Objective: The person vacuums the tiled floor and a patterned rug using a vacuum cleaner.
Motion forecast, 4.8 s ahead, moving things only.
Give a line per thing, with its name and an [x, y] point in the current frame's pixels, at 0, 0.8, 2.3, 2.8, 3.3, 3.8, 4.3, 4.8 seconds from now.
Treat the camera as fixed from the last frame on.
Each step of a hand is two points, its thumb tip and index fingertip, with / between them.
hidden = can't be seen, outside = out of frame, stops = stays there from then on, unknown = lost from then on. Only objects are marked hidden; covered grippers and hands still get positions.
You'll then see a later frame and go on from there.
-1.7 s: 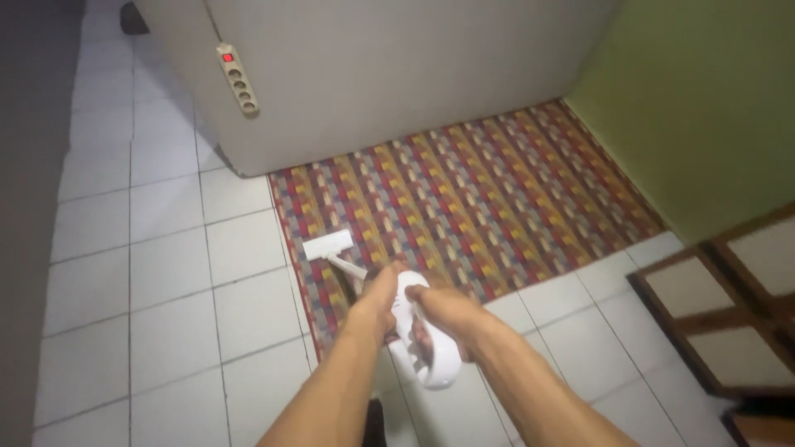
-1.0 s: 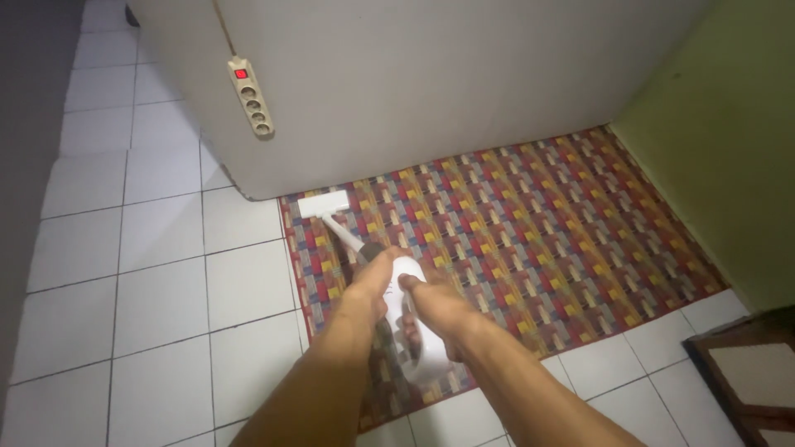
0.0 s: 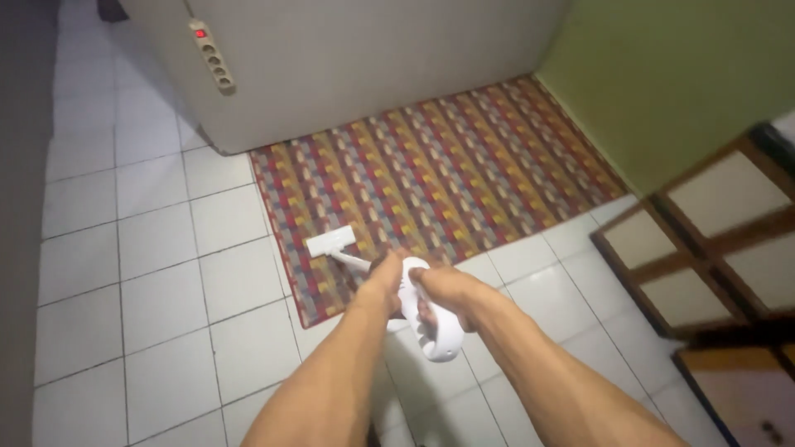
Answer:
white stick vacuum cleaner: [411, 278] [410, 245] [424, 219] [487, 284] [462, 234] [415, 159] [406, 147] [466, 209]
left hand: [406, 252]/[417, 260] [408, 224]/[421, 233] [418, 202]/[429, 209] [475, 253]/[496, 267] [459, 217]/[472, 224] [408, 147]/[415, 152] [401, 134]/[407, 137] [460, 192]/[467, 199]
right hand: [414, 272]/[407, 275] [417, 233]/[412, 242] [429, 206]/[424, 223] [504, 271]/[493, 288] [474, 221]/[469, 236] [424, 144]/[421, 156] [412, 134]/[410, 139] [478, 194]/[469, 199]

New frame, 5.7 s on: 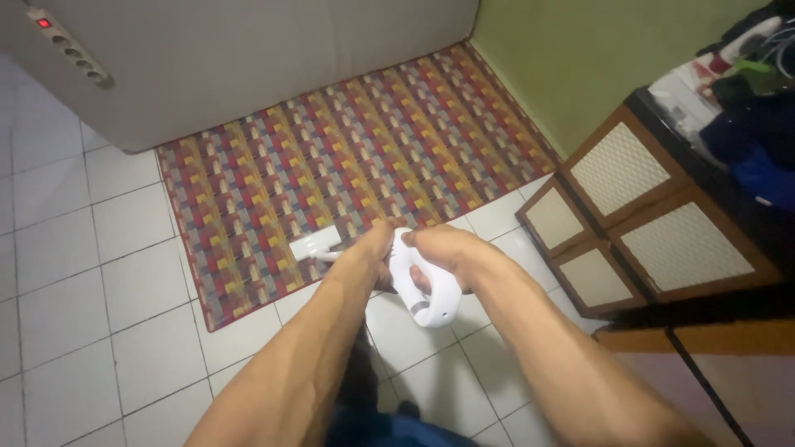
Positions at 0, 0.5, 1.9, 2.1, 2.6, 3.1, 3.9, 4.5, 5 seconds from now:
white stick vacuum cleaner: [401, 250] [356, 164] [420, 185] [450, 216] [464, 225] [423, 148] [374, 87] [454, 147] [525, 184]
left hand: [405, 223]/[418, 234] [353, 143]/[362, 153] [412, 163]/[422, 174] [445, 191]/[462, 202] [466, 200]/[478, 213] [414, 130]/[419, 143] [372, 71]/[376, 84] [446, 128]/[463, 142] [519, 158]/[531, 169]
right hand: [408, 235]/[403, 255] [356, 145]/[354, 148] [425, 169]/[418, 179] [458, 201]/[449, 212] [472, 209]/[468, 225] [430, 127]/[420, 133] [378, 69]/[376, 76] [463, 126]/[457, 140] [540, 164]/[538, 182]

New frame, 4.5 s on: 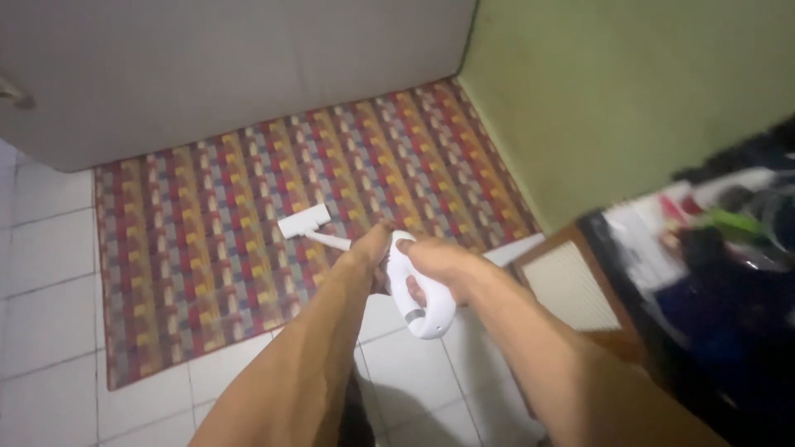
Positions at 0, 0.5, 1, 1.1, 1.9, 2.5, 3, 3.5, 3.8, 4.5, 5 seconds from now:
white stick vacuum cleaner: [397, 253] [472, 323] [446, 262] [436, 236] [404, 149] [448, 181] [521, 259] [519, 242] [477, 192] [421, 118] [492, 144]
left hand: [397, 221]/[416, 238] [473, 279]/[489, 291] [449, 231]/[462, 244] [435, 210]/[443, 223] [405, 124]/[411, 140] [450, 157]/[460, 179] [519, 236]/[531, 248] [526, 218]/[536, 235] [477, 170]/[477, 189] [424, 94]/[426, 106] [494, 121]/[504, 141]
right hand: [401, 241]/[394, 255] [484, 316]/[481, 335] [455, 251]/[448, 261] [444, 223]/[439, 227] [409, 132]/[409, 135] [457, 168]/[457, 174] [531, 250]/[536, 276] [530, 231]/[531, 253] [488, 181]/[485, 183] [427, 111]/[440, 94] [504, 128]/[504, 143]

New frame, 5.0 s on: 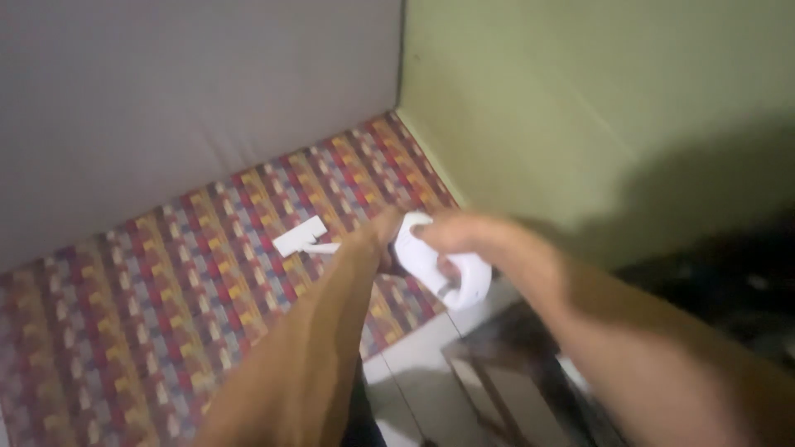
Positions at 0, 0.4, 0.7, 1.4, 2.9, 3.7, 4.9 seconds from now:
white stick vacuum cleaner: [410, 237] [473, 274] [474, 276] [383, 189] [468, 188] [514, 197] [478, 162]
left hand: [409, 206]/[426, 224] [480, 238]/[495, 257] [488, 248]/[501, 267] [384, 162]/[392, 179] [468, 157]/[480, 172] [522, 167]/[543, 191] [482, 137]/[486, 158]
right hand: [415, 227]/[422, 235] [481, 256]/[491, 278] [481, 269]/[491, 289] [391, 179]/[408, 152] [484, 182]/[490, 179] [527, 183]/[533, 203] [490, 146]/[503, 147]

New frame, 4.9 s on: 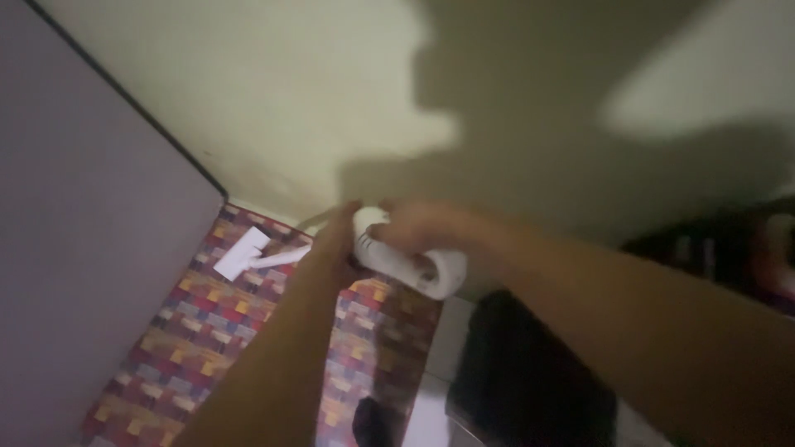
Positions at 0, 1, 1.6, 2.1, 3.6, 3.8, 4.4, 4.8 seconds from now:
white stick vacuum cleaner: [369, 237] [549, 255] [405, 243] [398, 219] [385, 364] [374, 413] outside outside
left hand: [355, 206]/[374, 218] [528, 225]/[566, 221] [385, 200]/[403, 209] [385, 185]/[412, 199] [402, 340]/[411, 357] [397, 394]/[406, 409] outside outside
right hand: [369, 230]/[381, 207] [590, 256]/[582, 253] [419, 246]/[418, 214] [407, 223]/[407, 193] [358, 391]/[374, 359] outside/[372, 407] outside outside

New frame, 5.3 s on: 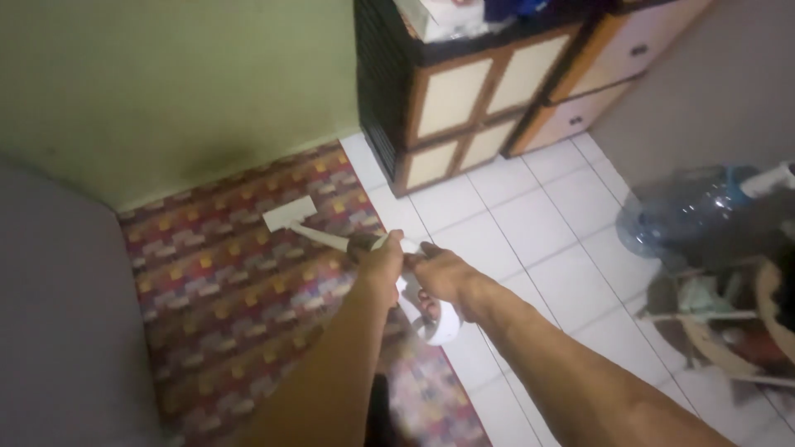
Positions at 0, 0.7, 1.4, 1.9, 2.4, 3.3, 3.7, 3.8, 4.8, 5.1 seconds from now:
white stick vacuum cleaner: [404, 257] [391, 258] [510, 411] [417, 329] [324, 245] [370, 347] [449, 404] [449, 408] [266, 261] [260, 263]
left hand: [400, 229]/[365, 243] [390, 235]/[353, 235] [496, 380]/[443, 385] [407, 298]/[385, 309] [321, 227]/[279, 234] [364, 314]/[346, 315] [432, 367]/[409, 380] [436, 368]/[412, 380] [266, 239]/[252, 247] [251, 238]/[269, 245]
right hand: [413, 258]/[425, 246] [403, 265]/[413, 247] [532, 423]/[510, 428] [430, 341]/[434, 319] [322, 242]/[338, 235] [375, 345]/[376, 347] [463, 414]/[452, 419] [466, 419]/[457, 430] [260, 261]/[275, 262] [258, 286]/[261, 264]

